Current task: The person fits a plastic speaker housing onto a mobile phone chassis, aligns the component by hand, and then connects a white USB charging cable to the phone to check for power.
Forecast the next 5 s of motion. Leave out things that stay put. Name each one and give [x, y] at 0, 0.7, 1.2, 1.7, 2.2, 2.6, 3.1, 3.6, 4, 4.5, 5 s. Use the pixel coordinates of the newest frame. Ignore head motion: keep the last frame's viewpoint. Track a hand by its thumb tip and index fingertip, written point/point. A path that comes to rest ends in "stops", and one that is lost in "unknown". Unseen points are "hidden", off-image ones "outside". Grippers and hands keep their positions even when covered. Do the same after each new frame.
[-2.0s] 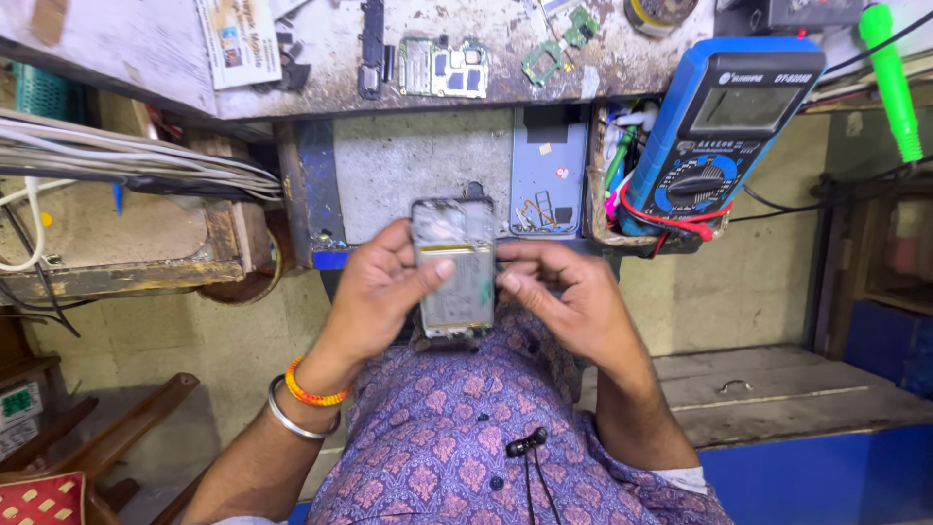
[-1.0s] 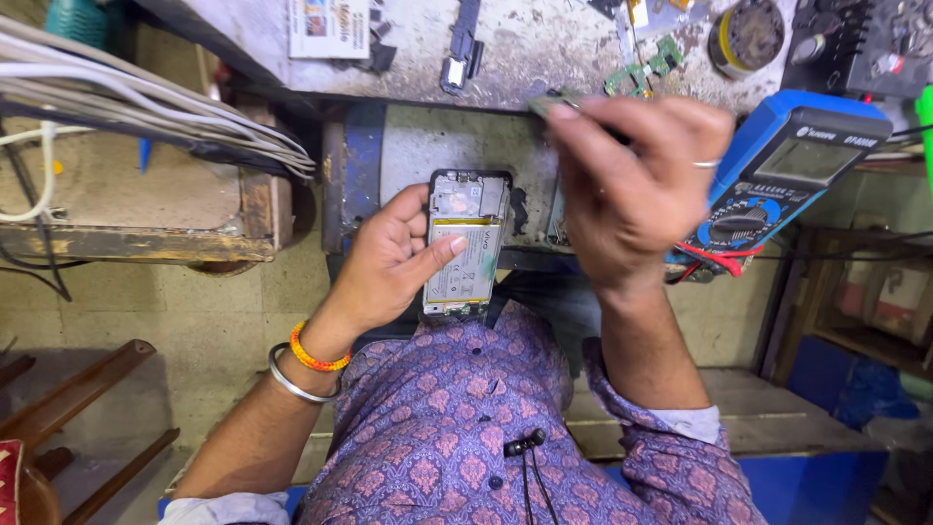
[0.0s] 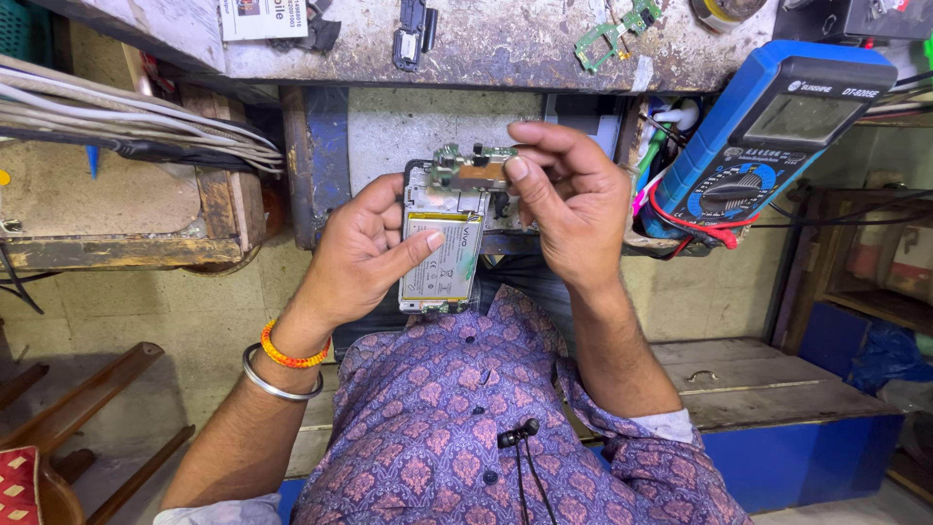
open phone chassis with battery: [442, 239] [443, 237] [446, 236] [444, 236] [445, 237] [445, 234] [457, 270] [470, 270] [470, 264] [468, 269] [474, 263]
green motherboard with copper foil: [474, 169] [452, 187] [453, 188] [452, 188] [451, 189] [452, 188] [463, 233] [475, 247] [444, 261] [443, 261] [455, 253]
left hand: [435, 235]/[438, 180] [436, 234]/[441, 180] [438, 233]/[443, 181] [435, 235]/[441, 182] [436, 234]/[441, 181] [435, 233]/[440, 180] [449, 244]/[456, 227] [468, 258]/[467, 239] [458, 264]/[448, 240] [453, 253]/[442, 240] [462, 252]/[454, 234]
right hand: [518, 166]/[524, 136] [497, 186]/[498, 170] [495, 180]/[494, 166] [491, 182]/[492, 168] [491, 183]/[489, 169] [503, 179]/[491, 154] [495, 237]/[499, 202] [504, 253]/[506, 229] [491, 262]/[488, 241] [498, 274]/[494, 246] [511, 262]/[500, 245]

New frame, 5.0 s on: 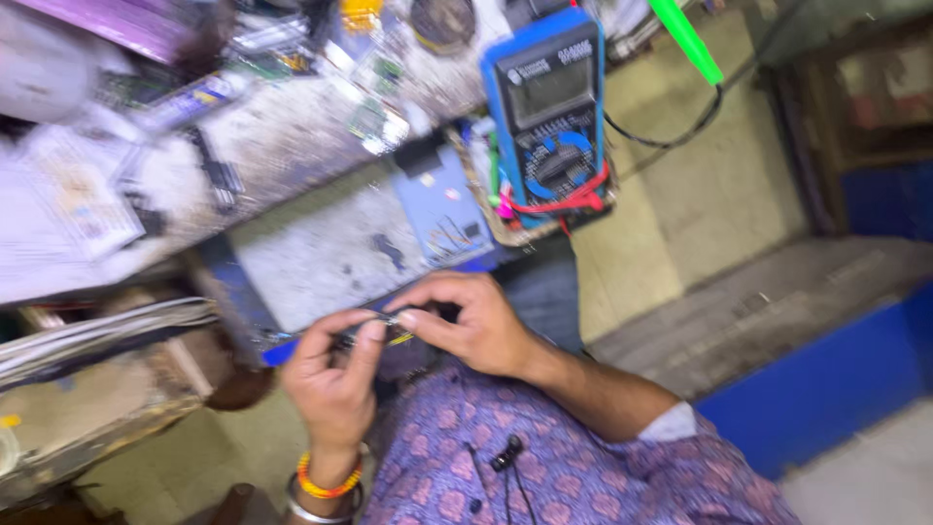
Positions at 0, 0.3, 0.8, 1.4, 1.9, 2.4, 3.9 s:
open phone chassis with battery: [382, 332] [385, 332] [386, 341] [390, 341] [391, 339] [392, 355] [399, 346]
left hand: [374, 325]/[362, 314] [373, 329]/[365, 316] [370, 326]/[356, 313] [386, 324]/[371, 305] [386, 321]/[376, 306] [374, 326]/[365, 305] [395, 338]/[382, 312]
right hand: [406, 321]/[394, 309] [409, 317]/[399, 305] [402, 321]/[392, 310] [411, 313]/[398, 300] [409, 308]/[399, 299] [421, 310]/[402, 298] [428, 320]/[428, 311]

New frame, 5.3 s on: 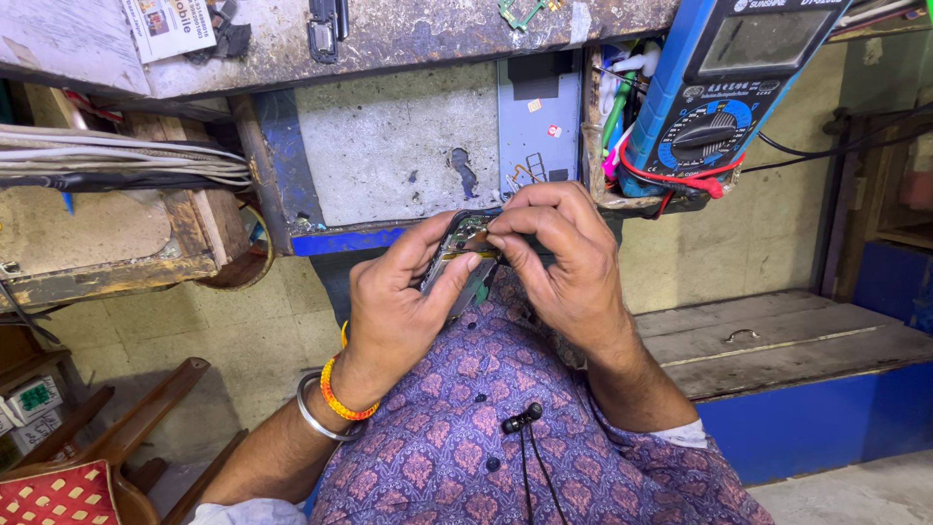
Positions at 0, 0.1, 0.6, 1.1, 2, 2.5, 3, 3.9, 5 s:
green motherboard with copper foil: [471, 235] [471, 235] [473, 237] [468, 232] [465, 226] [470, 233] [469, 232] [442, 238] [443, 241]
left hand: [471, 259]/[459, 214] [472, 258]/[459, 213] [473, 265]/[462, 218] [453, 257]/[442, 213] [452, 250]/[446, 224] [457, 256]/[450, 230] [459, 259]/[449, 233] stops
right hand: [493, 235]/[502, 222] [493, 238]/[503, 221] [495, 234]/[502, 221] [524, 226]/[507, 208] [493, 252]/[490, 223] [485, 248]/[490, 225] [484, 248]/[488, 227] [490, 251]/[489, 229] [487, 256]/[488, 235]

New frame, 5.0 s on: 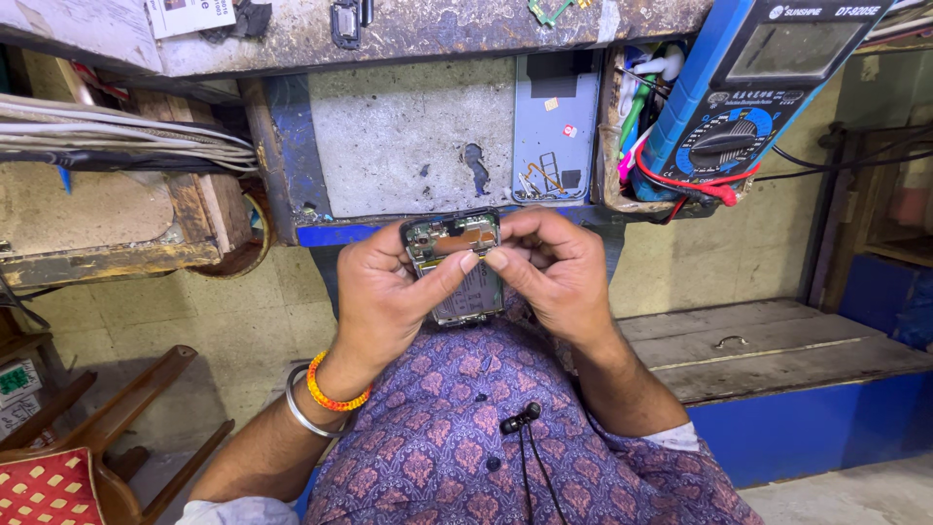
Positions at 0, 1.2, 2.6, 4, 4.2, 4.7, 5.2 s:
green motherboard with copper foil: [453, 238] [456, 238] [440, 248] [447, 267] [446, 271] [446, 277] [445, 280]
left hand: [466, 259]/[465, 235] [468, 260]/[469, 241] [473, 259]/[450, 239] [479, 271]/[457, 258] [477, 270]/[455, 260] stops
right hand: [496, 254]/[498, 234] [505, 253]/[506, 231] [491, 266]/[492, 242] [498, 262]/[497, 253] stops

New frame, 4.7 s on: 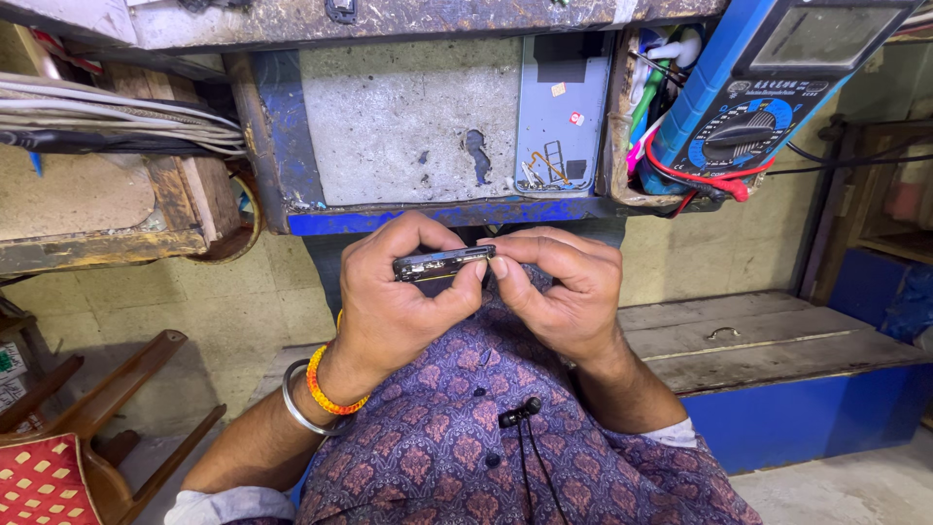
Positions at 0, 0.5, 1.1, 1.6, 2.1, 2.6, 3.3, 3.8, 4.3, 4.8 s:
green motherboard with copper foil: [445, 265] [444, 269] [445, 270] [443, 269] [445, 271] [446, 271] [444, 272] [445, 272] [444, 268] [427, 223]
left hand: [479, 264]/[454, 251] [479, 266]/[453, 255] [481, 268]/[454, 255] [480, 266]/[452, 255] [481, 267]/[453, 257] [482, 267]/[455, 254] [481, 269]/[453, 258] [481, 271]/[453, 259] [476, 269]/[447, 256] [453, 284]/[453, 235]
right hand: [496, 257]/[498, 242] [496, 261]/[496, 247] [494, 260]/[497, 248] [493, 262]/[496, 250] [496, 264]/[500, 249] [494, 263]/[500, 251] [495, 263]/[498, 248] [496, 268]/[498, 251] [493, 264]/[498, 254] [477, 210]/[483, 210]

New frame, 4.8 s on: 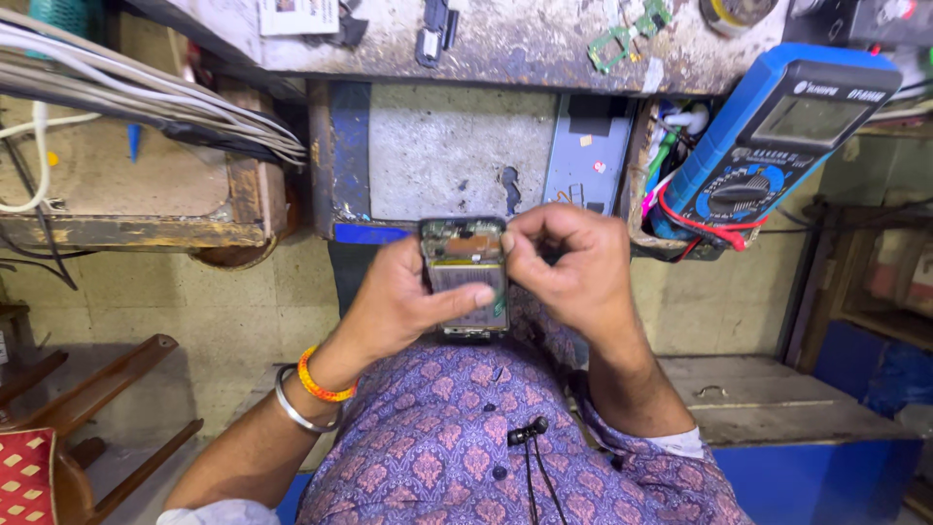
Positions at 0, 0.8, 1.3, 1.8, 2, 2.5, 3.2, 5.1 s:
open phone chassis with battery: [466, 280] [332, 289] [363, 280] [392, 309] [395, 286] [336, 228] [240, 276] hidden
green motherboard with copper foil: [464, 242] [354, 338] [374, 334] [396, 354] [406, 340] [377, 270] hidden hidden
black plastic speaker housing: [434, 29] [370, 48] hidden hidden hidden hidden hidden hidden
left hand: [483, 298]/[486, 255] [331, 277]/[331, 249] [356, 252]/[365, 233] [392, 284]/[397, 283] [385, 273]/[395, 266] [351, 237]/[351, 202] [260, 290]/[273, 294] [244, 350]/[236, 347]
right hand: [509, 235]/[513, 236] [421, 102]/[405, 55] [368, 151]/[352, 118] [347, 177]/[322, 157] [385, 203]/[370, 185] [357, 285]/[317, 225] [245, 277]/[195, 257] unknown

